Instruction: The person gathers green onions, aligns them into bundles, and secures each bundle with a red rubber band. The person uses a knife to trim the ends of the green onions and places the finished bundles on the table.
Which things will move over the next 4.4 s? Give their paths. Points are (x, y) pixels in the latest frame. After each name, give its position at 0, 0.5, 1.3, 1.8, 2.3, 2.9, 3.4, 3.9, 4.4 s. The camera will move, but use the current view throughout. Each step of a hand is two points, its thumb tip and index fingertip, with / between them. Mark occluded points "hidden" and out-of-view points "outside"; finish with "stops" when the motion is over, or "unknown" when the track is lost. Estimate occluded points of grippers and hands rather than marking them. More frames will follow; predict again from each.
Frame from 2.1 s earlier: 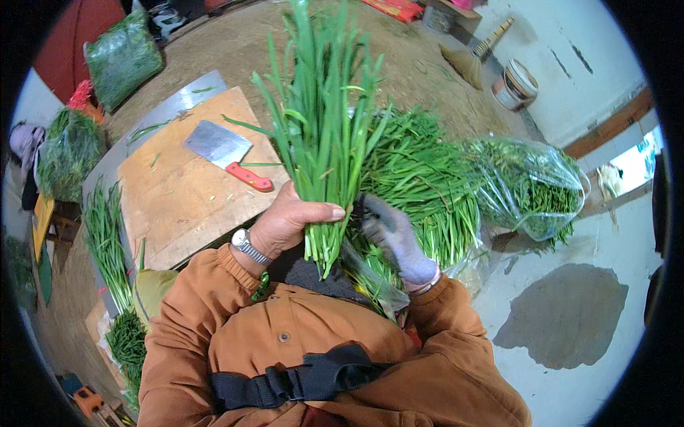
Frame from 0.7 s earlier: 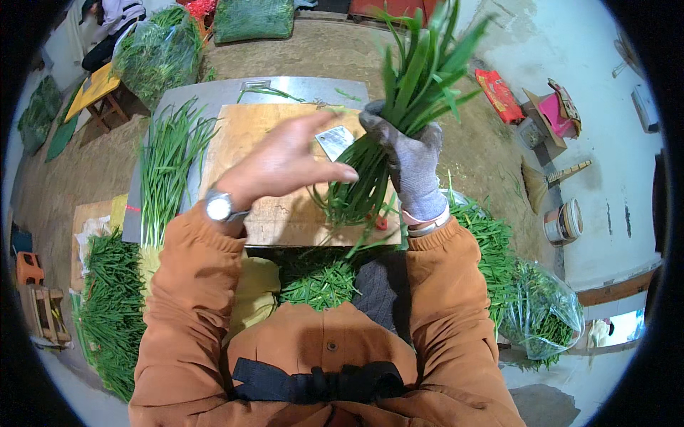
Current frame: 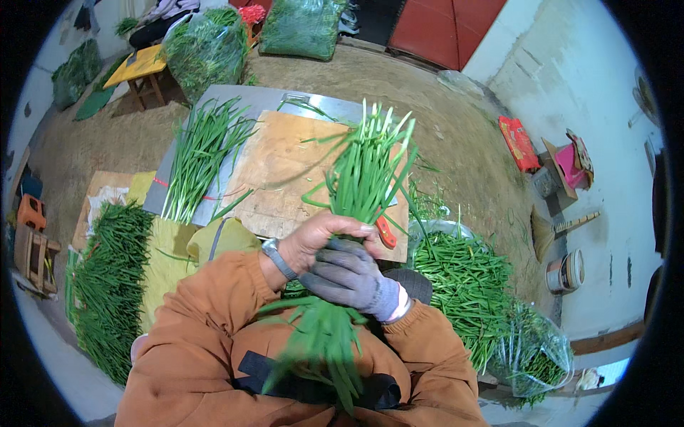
bunch of green onions: (347, 230) (304, 241) (305, 257) (284, 246) (266, 241) (245, 253) (230, 235) (253, 240) (279, 265)
left hand: (362, 227)/(375, 234) (283, 283)/(299, 265) (289, 289)/(293, 255) (257, 290)/(267, 259) (229, 273)/(252, 273) (213, 287)/(236, 271) (198, 265)/(224, 267) (224, 280)/(245, 279) (255, 298)/(267, 272)
right hand: (329, 289)/(311, 277) (383, 241)/(377, 222) (372, 266)/(385, 229) (453, 263)/(436, 256) (343, 283)/(336, 280) (365, 289)/(364, 259) (390, 285)/(388, 266) (334, 288)/(341, 281) (372, 265)/(371, 234)

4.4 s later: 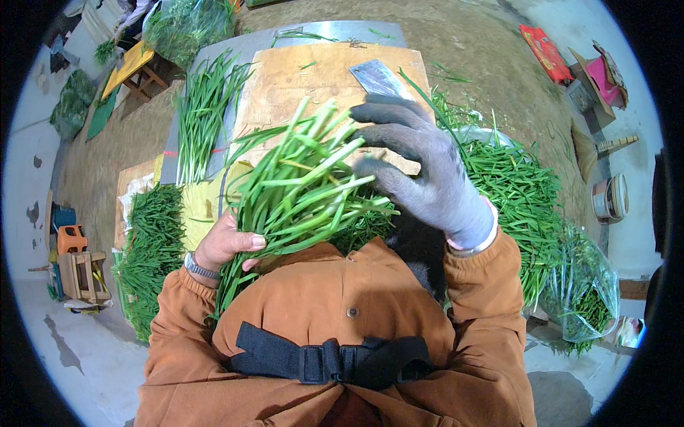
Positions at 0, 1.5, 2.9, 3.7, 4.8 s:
bunch of green onions: (283, 197) (286, 195) (272, 188) (281, 205) (229, 186)
left hand: (260, 239)/(274, 208) (276, 231)/(276, 202) (234, 198)/(244, 181) (235, 212)/(252, 202) (229, 234)/(247, 213)
right hand: (377, 173)/(370, 134) (410, 188)/(414, 155) (428, 193)/(432, 172) (358, 169)/(343, 155) (383, 136)/(374, 123)

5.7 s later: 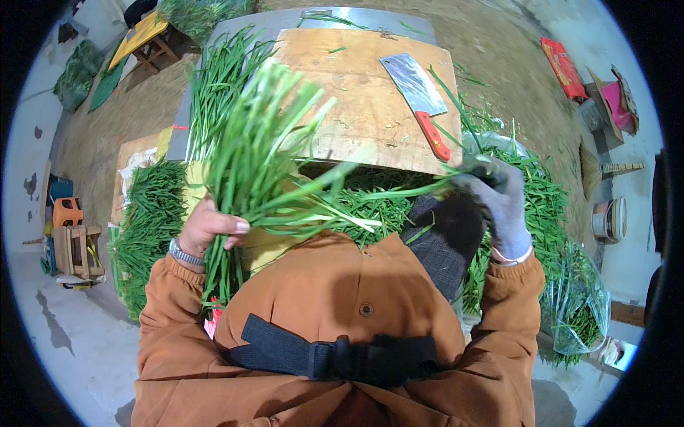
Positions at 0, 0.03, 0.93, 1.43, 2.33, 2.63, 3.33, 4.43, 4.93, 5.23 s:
bunch of green onions: (248, 171) (245, 169) (224, 193) (216, 194) (233, 197) (260, 204) (264, 198) (294, 191) (271, 170) (280, 167)
left hand: (246, 225)/(256, 202) (238, 222)/(249, 202) (226, 234)/(236, 221) (223, 243)/(242, 222) (234, 243)/(245, 218) (259, 256)/(259, 219) (266, 243)/(264, 212) (264, 230)/(272, 204) (233, 199)/(241, 188) (240, 201)/(250, 185)
right hand: (452, 172)/(447, 170) (461, 175)/(458, 174) (325, 214)/(313, 183) (300, 215)/(299, 222) (385, 202)/(386, 182) (298, 185)/(315, 149) (336, 234)/(345, 197) (340, 190)/(336, 173) (402, 207)/(395, 188) (361, 182)/(357, 171)

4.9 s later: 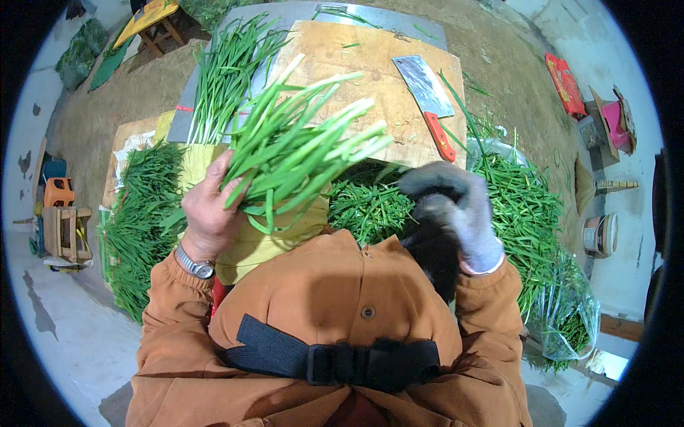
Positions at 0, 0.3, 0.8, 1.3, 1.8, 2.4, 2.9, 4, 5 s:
bunch of green onions: (283, 155) (295, 151) (308, 144) (328, 145) (303, 129) (340, 136) (295, 124) (428, 184) (375, 69)
left hand: (241, 182)/(251, 170) (249, 184)/(262, 167) (266, 171)/(277, 162) (281, 174)/(287, 166) (260, 164)/(264, 161) (316, 203)/(323, 156) (297, 169)/(303, 148) (376, 209)/(387, 202) (329, 95)/(395, 117)
right hand: (419, 198)/(411, 180) (380, 171)/(376, 160) (399, 192)/(401, 170) (426, 195)/(426, 181) (371, 210)/(376, 163) (429, 133)/(394, 108) (401, 169)/(375, 114) (504, 105)/(492, 91) (370, 134)/(347, 104)

